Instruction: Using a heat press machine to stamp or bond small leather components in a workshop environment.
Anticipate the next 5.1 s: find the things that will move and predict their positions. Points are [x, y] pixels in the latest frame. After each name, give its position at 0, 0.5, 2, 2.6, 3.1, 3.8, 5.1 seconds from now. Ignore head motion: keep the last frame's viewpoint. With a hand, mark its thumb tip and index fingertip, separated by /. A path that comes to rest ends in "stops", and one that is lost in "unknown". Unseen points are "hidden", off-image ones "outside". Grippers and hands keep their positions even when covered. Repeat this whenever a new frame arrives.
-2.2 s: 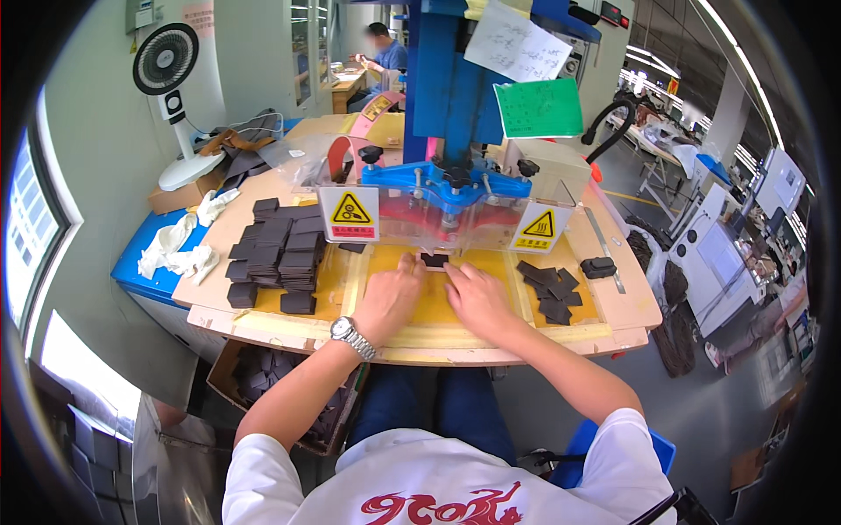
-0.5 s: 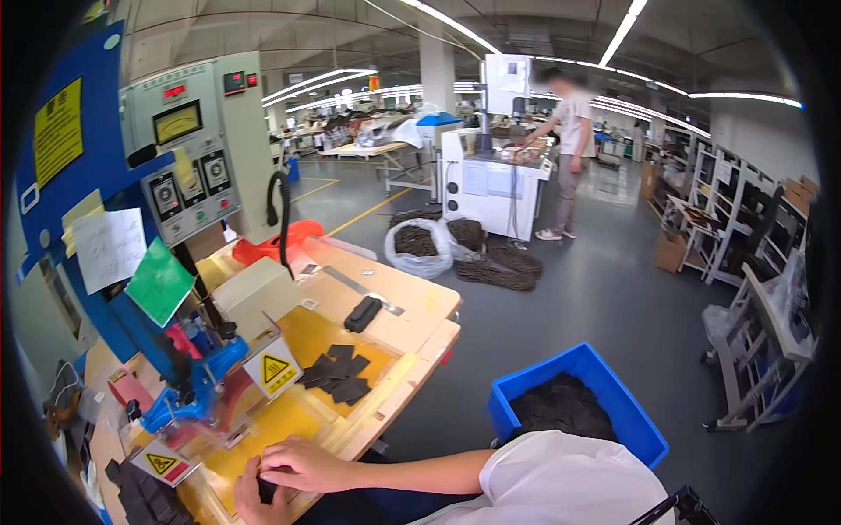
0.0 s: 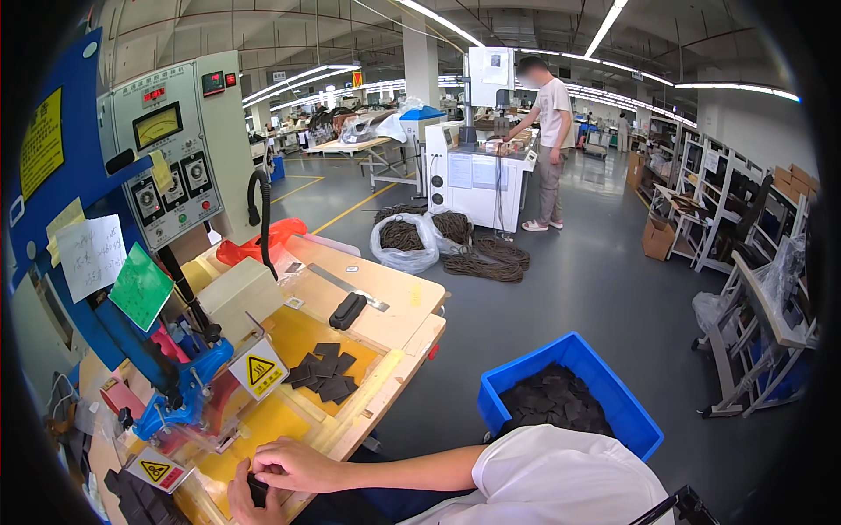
small stack of black leather pieces: [258, 490] [258, 487] [252, 482] [253, 486] [255, 482] [238, 484] [246, 482]
left hand: [276, 485]/[246, 463] [276, 481]/[242, 463] [260, 481]/[239, 464] [264, 483]/[243, 467] [264, 486]/[243, 470] [246, 486]/[226, 471] [255, 485]/[233, 471]
right hand: [259, 480]/[268, 475] [256, 471]/[266, 469] [260, 480]/[243, 464] [261, 479]/[247, 467] [264, 477]/[250, 460] stops

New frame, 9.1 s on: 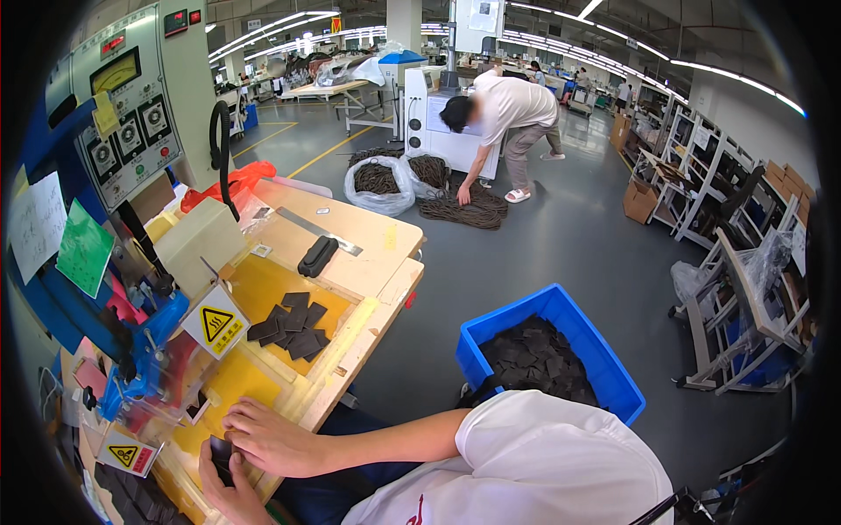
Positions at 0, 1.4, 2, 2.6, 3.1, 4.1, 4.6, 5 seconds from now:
small black leather piece: [196, 406] [203, 395] [198, 391] [254, 355] stops
small stack of black leather pieces: [222, 458] [216, 460] [209, 461] [218, 451] [221, 432] hidden hidden hidden
left hand: [235, 452]/[209, 442] [229, 462]/[201, 452] [218, 466]/[193, 453] [228, 457]/[208, 438] [231, 440]/[210, 423] [203, 433]/[190, 408] [205, 431]/[188, 405] [205, 428]/[186, 403]
right hand: [245, 455]/[234, 439] [213, 385]/[214, 381] [206, 375]/[210, 381] [229, 446]/[214, 435] [242, 437]/[222, 416] [221, 421]/[204, 387] [218, 412]/[204, 384] [225, 412]/[210, 392]

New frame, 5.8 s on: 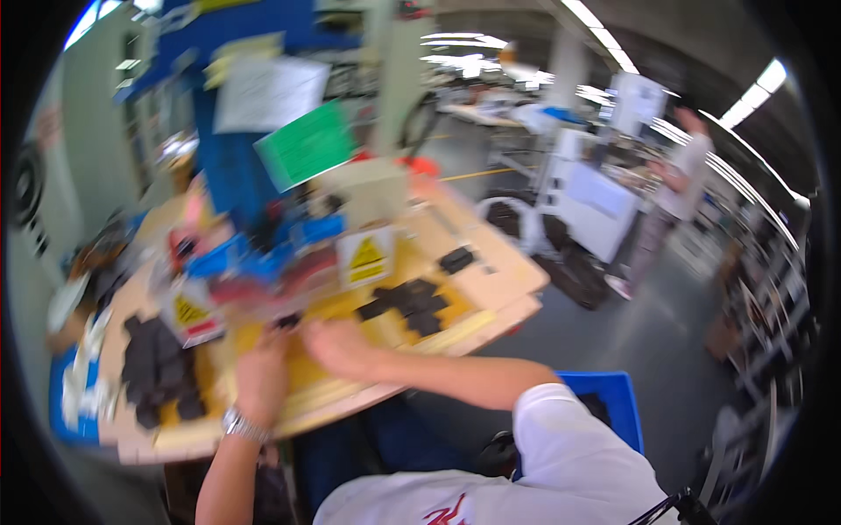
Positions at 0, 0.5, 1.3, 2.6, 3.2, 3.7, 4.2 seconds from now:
small stack of black leather pieces: hidden [284, 385] [303, 385] [292, 385] stops
left hand: [277, 355]/[285, 333] [291, 384]/[289, 352] [313, 389]/[298, 356] [309, 385]/[292, 365] stops
right hand: [314, 343]/[315, 337] [301, 379]/[302, 372] [302, 393]/[316, 387] [303, 382]/[293, 362] [305, 381]/[301, 373] [305, 380]/[300, 370] [306, 381]/[294, 366]

